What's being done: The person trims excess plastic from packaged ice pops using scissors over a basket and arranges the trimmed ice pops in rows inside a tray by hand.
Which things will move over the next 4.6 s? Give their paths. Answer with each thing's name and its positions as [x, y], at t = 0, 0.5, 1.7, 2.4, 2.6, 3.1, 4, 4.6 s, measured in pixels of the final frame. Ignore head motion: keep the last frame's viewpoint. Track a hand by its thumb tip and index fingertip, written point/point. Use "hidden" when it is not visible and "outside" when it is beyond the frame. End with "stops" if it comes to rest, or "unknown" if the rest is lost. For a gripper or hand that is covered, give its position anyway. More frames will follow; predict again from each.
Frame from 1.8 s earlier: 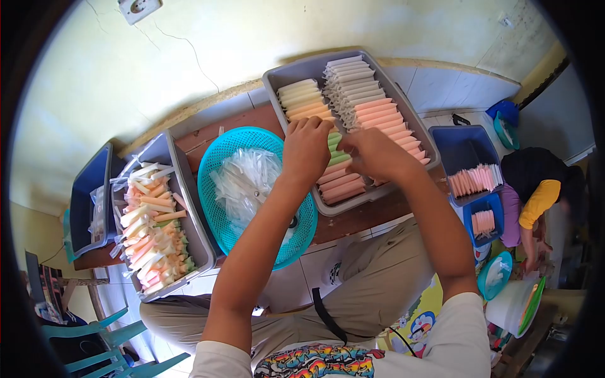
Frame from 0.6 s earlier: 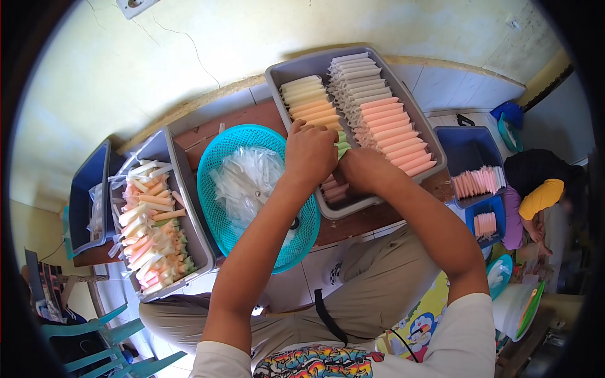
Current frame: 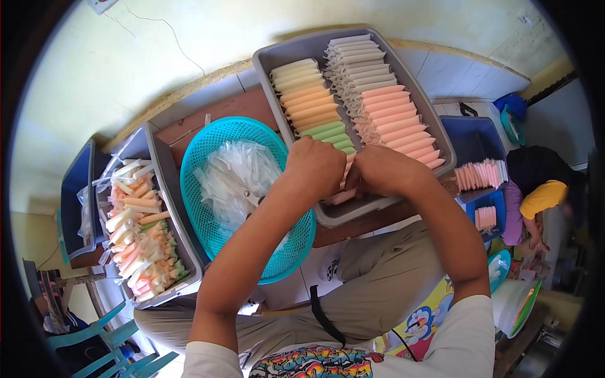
left hand: [330, 177]/[325, 173] [326, 180]/[321, 177] [330, 194]/[324, 180] [327, 195]/[324, 178] [328, 193]/[326, 178] [326, 180]/[326, 176] [327, 192]/[327, 179] [326, 186]/[325, 180]
right hand: [363, 193]/[352, 189] [360, 189]/[350, 192] [367, 183]/[363, 176] [367, 181]/[366, 186] [366, 183]/[367, 186] [365, 183]/[364, 185] [367, 186]/[352, 190] [364, 188]/[352, 190]

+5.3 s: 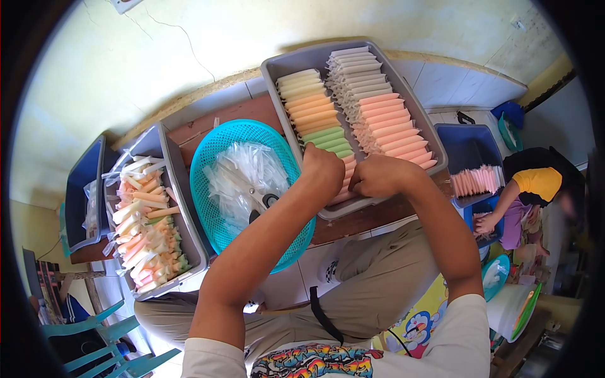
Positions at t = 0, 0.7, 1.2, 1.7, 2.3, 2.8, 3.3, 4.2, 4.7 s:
left hand: [325, 183]/[325, 180] [325, 184]/[325, 178] [325, 185]/[325, 179] [324, 188]/[325, 181] [326, 185]/[326, 176] [312, 169]/[316, 160] [222, 192]/[218, 183] [113, 228]/[110, 222] [115, 224]/[114, 215]
right hand: [359, 191]/[355, 191] [360, 192]/[356, 191] [356, 195]/[350, 197] [353, 195]/[349, 199] [360, 191]/[363, 190] [345, 162]/[337, 131] [253, 201]/[235, 166] [127, 229]/[118, 212] [124, 221]/[121, 211]

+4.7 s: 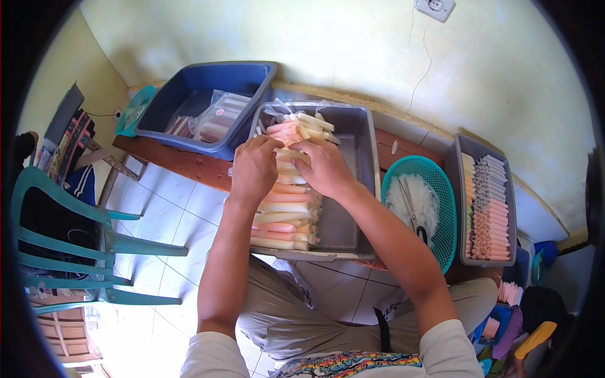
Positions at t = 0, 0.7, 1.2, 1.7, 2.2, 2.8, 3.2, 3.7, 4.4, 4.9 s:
black-handled scissors: [414, 217] [414, 217] [414, 217] [414, 217] [414, 217] [414, 217] [414, 217] [414, 217] [415, 223] [435, 221]
pale orange ice pop: [289, 152] [290, 155] [288, 157] [308, 173] [365, 191] [421, 200] [421, 198] [414, 195] [416, 197] [404, 170]
left hand: [271, 154]/[279, 146] [270, 165]/[279, 156] [269, 183]/[282, 170] [295, 181]/[293, 168] [362, 196]/[366, 177] [422, 202]/[423, 182] [421, 206]/[422, 192] [412, 206]/[412, 190] [414, 207]/[415, 192] [402, 179]/[408, 161]
right hand: [292, 162]/[293, 149] [296, 177]/[295, 163] [289, 182]/[289, 176] [322, 177]/[322, 168] [376, 201]/[373, 189] [423, 214]/[426, 195] [421, 214]/[425, 196] [415, 244]/[424, 223] [410, 244]/[421, 213] [424, 256]/[436, 214]

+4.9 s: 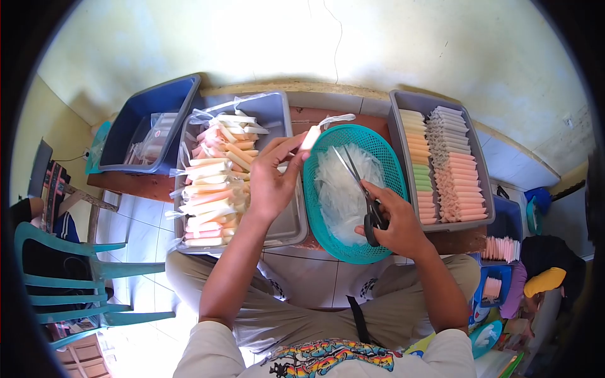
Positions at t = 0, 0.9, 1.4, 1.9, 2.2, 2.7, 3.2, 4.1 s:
black-handled scissors: [363, 191] [358, 191] [355, 197] [355, 194] [354, 190] [350, 192] [351, 191] [353, 201]
pale orange ice pop: [307, 144] [325, 165] [324, 171] [323, 169] [330, 169] [331, 168] [339, 167] [431, 127]
left hand: [307, 154]/[307, 134] [314, 172]/[324, 156] [315, 177]/[324, 163] [314, 174]/[322, 161] [318, 176]/[328, 161] [319, 173]/[327, 160] [331, 175]/[336, 150] [422, 129]/[419, 115]
right hand: [356, 232]/[364, 182] [348, 229]/[356, 175] [344, 232]/[355, 188] [346, 229]/[358, 184] [347, 221]/[357, 181] [355, 216]/[355, 184] [354, 216]/[359, 186] [442, 136]/[439, 132]

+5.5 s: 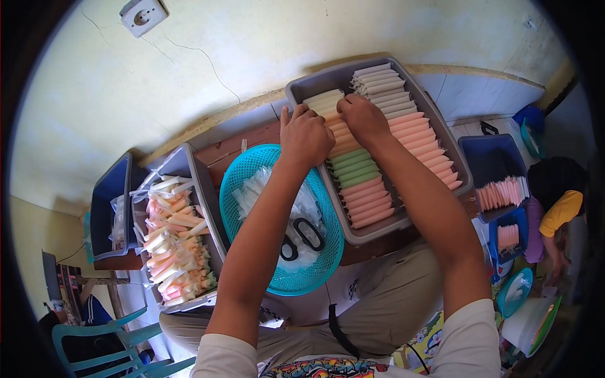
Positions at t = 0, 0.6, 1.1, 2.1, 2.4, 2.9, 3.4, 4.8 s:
left hand: [323, 127]/[320, 124] [322, 126]/[322, 121] [318, 146]/[316, 130] [215, 233]/[205, 221] [184, 241]/[175, 230] [141, 227]/[136, 220] [140, 212]/[137, 204] [154, 220]/[151, 217]
right hand: [346, 111]/[344, 111] [350, 107]/[344, 105] [353, 125]/[349, 115] [255, 236]/[242, 213] [213, 252]/[195, 234] [162, 231]/[150, 215] [149, 206]/[140, 196] [157, 211]/[146, 205]

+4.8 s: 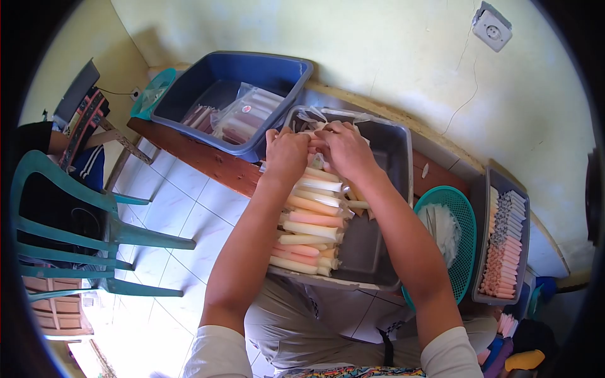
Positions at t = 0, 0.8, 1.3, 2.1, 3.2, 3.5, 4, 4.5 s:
black-handled scissors: [434, 230] [434, 230] [434, 230] [434, 230] [434, 230] [434, 230] [428, 247] [445, 248]
pink ice pop: [311, 137] [326, 139] [333, 144] [345, 147] [442, 230] [442, 230] [444, 233] [436, 212]
left hand: [310, 153]/[308, 147] [311, 150]/[322, 142] [318, 148]/[323, 143] [356, 155]/[357, 135] [441, 236]/[445, 223] [437, 237]/[443, 223] [439, 241]/[447, 227] [429, 219]/[441, 204]
right hand: [326, 151]/[319, 134] [341, 150]/[339, 141] [341, 145]/[347, 141] [377, 153]/[371, 143] [448, 245]/[452, 231] [438, 265]/[447, 246] [422, 275]/[438, 246] [438, 281]/[453, 247]

